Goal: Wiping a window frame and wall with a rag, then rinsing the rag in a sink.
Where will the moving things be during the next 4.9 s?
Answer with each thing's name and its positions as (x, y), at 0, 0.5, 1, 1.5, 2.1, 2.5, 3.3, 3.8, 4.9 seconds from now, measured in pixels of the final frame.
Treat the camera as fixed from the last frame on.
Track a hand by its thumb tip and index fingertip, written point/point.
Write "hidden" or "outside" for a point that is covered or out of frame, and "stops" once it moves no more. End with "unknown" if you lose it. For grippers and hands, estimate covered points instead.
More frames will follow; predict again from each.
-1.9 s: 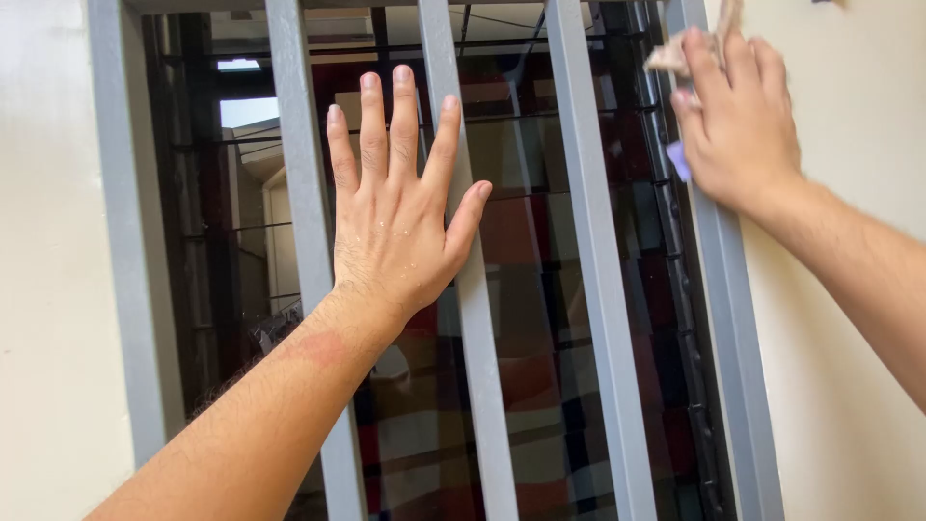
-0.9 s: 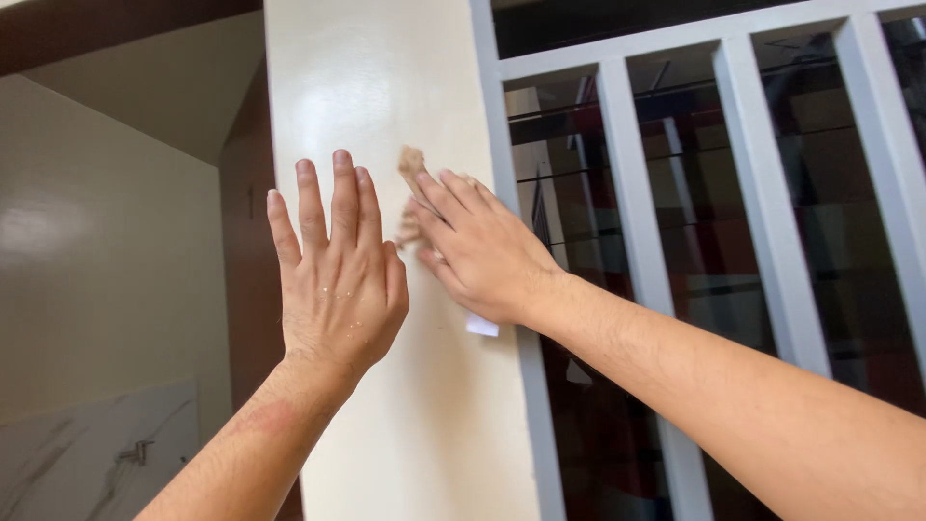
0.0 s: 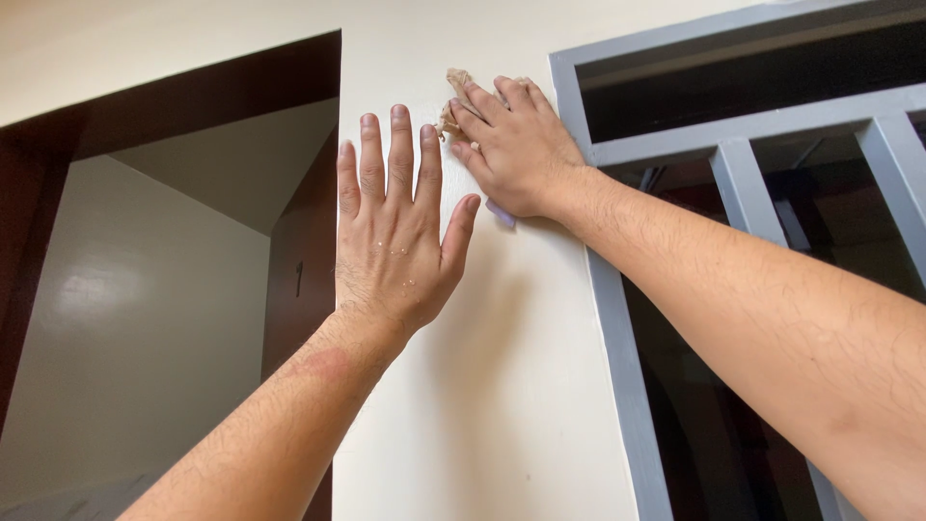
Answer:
beige rag with white tag: (460, 109) (496, 6) outside outside outside outside outside outside outside
left hand: (473, 202)/(427, 128) (488, 106)/(435, 46) (612, 80)/(553, 31) (705, 61)/(639, 10) (779, 2)/outside outside outside outside (868, 1)/outside
right hand: (457, 147)/(457, 99) (492, 31)/outside outside outside outside outside outside outside outside

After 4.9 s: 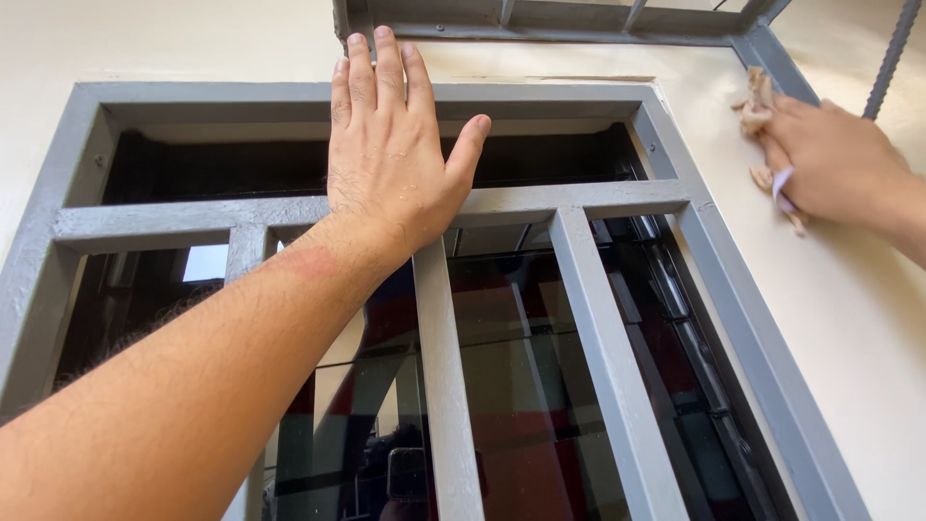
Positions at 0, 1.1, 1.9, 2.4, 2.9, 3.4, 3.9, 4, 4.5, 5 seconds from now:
beige rag with white tag: (761, 133) (776, 259) outside outside outside outside outside outside hidden hidden
left hand: (476, 122)/(404, 42) (455, 334)/(368, 230) outside outside outside unknown
right hand: (770, 140)/(764, 130) (773, 243)/(767, 203) outside outside outside outside outside outside unknown

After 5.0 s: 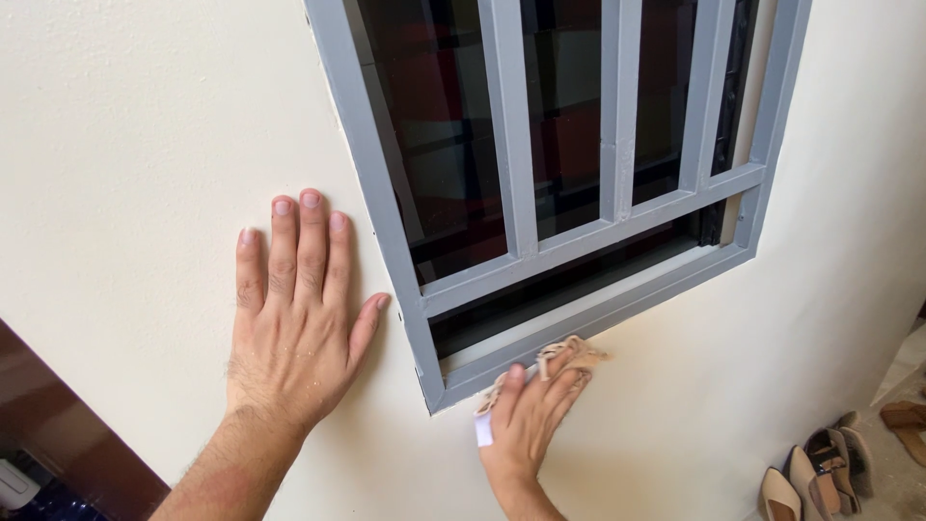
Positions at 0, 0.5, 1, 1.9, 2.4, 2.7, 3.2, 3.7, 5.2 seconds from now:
beige rag with white tag: (554, 359) (459, 357) (344, 347) outside outside outside outside outside (80, 358)
left hand: (384, 303)/(338, 212) (360, 337)/(304, 255) (312, 347)/(244, 272) outside outside outside outside outside unknown
right hand: (518, 372)/(568, 352) (442, 408)/(462, 350) (350, 418)/(331, 364) outside (133, 148)/outside outside outside outside (61, 345)/(17, 332)

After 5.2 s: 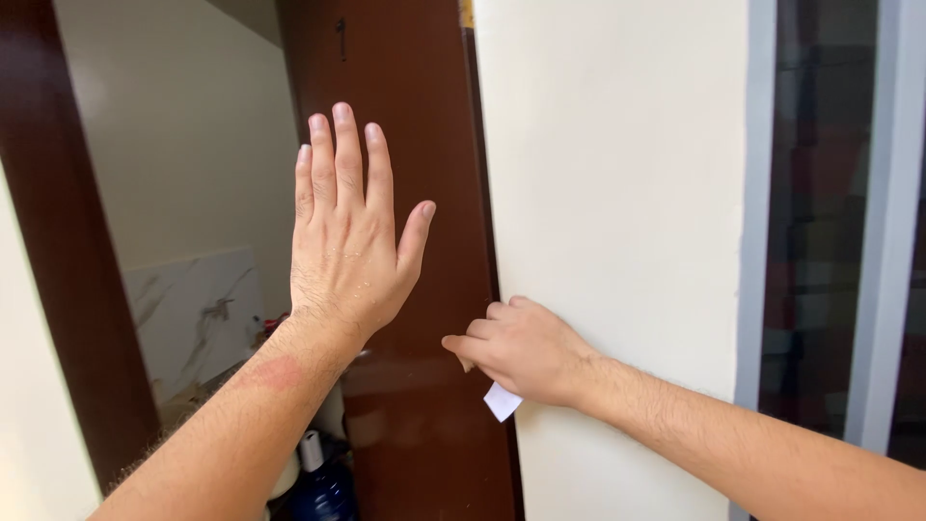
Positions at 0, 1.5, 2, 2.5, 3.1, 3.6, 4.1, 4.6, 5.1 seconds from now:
beige rag with white tag: (480, 370) (239, 273) (249, 277) (256, 279) (249, 297) (238, 321) (227, 352) (229, 361) (240, 363)
left hand: (425, 204)/(369, 127) (220, 282)/(201, 247) (233, 267)/(207, 242) (246, 270)/(228, 237) (243, 293)/(246, 280) (225, 317)/(229, 315) (226, 337)/(220, 341) (226, 346)/(223, 348) (234, 343)/(228, 350)
right hand: (476, 359)/(458, 347) (252, 270)/(246, 264) (244, 271)/(241, 265) (255, 271)/(250, 264) (246, 287)/(240, 278) (232, 296)/(227, 302) (205, 297)/(210, 291) (218, 315)/(213, 313) (231, 310)/(211, 311)

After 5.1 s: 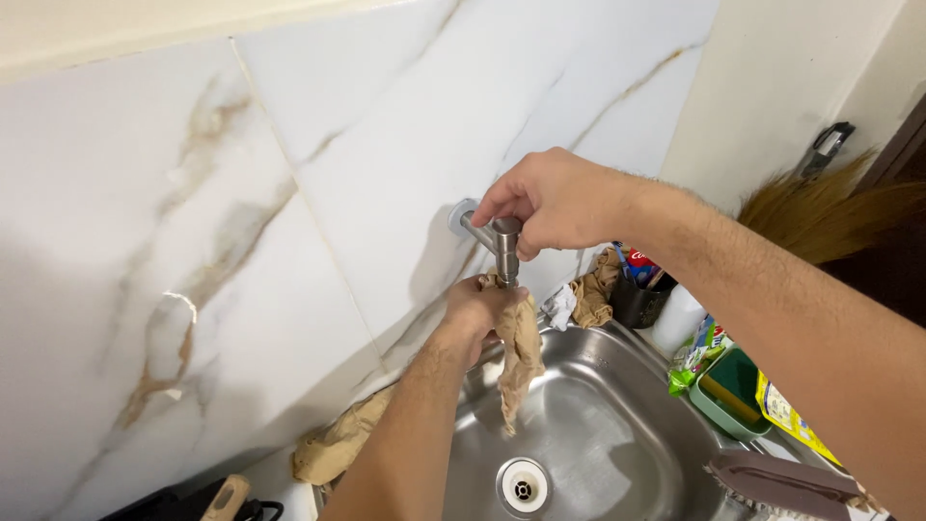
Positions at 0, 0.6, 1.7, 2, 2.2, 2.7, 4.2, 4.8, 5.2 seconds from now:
beige rag with white tag: (518, 352) (523, 350) (503, 373) (513, 353) (509, 349) (508, 353) (505, 378) (524, 362) (505, 352)
steel faucet lever: (518, 233) (532, 234) (527, 237) (537, 234) stops
left hand: (525, 293)/(513, 289) (522, 303)/(512, 290) (506, 303)/(507, 299) (505, 300)/(498, 292) (495, 304)/(485, 288) (469, 301)/(452, 300) (475, 286)/(494, 299) (514, 278)/(507, 290) (478, 290)/(477, 299)
right hand: (531, 253)/(481, 223) (532, 257)/(488, 223) (540, 226)/(523, 246) (576, 253)/(542, 268) (525, 311)/(510, 334) (503, 296)/(492, 293) (489, 296)/(488, 305) (533, 325)/(516, 349) (534, 311)/(495, 327)

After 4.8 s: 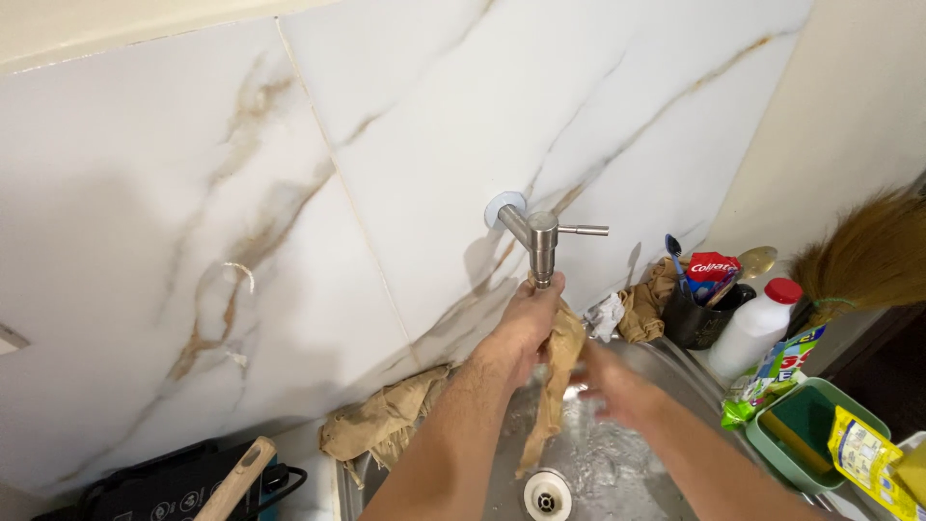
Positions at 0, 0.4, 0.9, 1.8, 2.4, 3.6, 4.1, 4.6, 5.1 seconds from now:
beige rag with white tag: (560, 365) (542, 353) (545, 351) (540, 343) (551, 337) (544, 340) (553, 370) (538, 379) (544, 383)
left hand: (557, 276)/(550, 289) (519, 285)/(518, 295) (520, 292)/(536, 306) (506, 296)/(531, 301) (509, 301)/(526, 303) (527, 297)/(519, 295) (518, 280)/(508, 283) (516, 283)/(513, 293) (526, 302)/(547, 325)
right hand: (575, 328)/(555, 352) (577, 313)/(535, 326) (536, 291)/(541, 329) (531, 291)/(520, 297) (556, 280)/(543, 292) (541, 352)/(545, 318) (549, 289)/(543, 297) (546, 298)/(532, 302) (537, 299)/(535, 330)

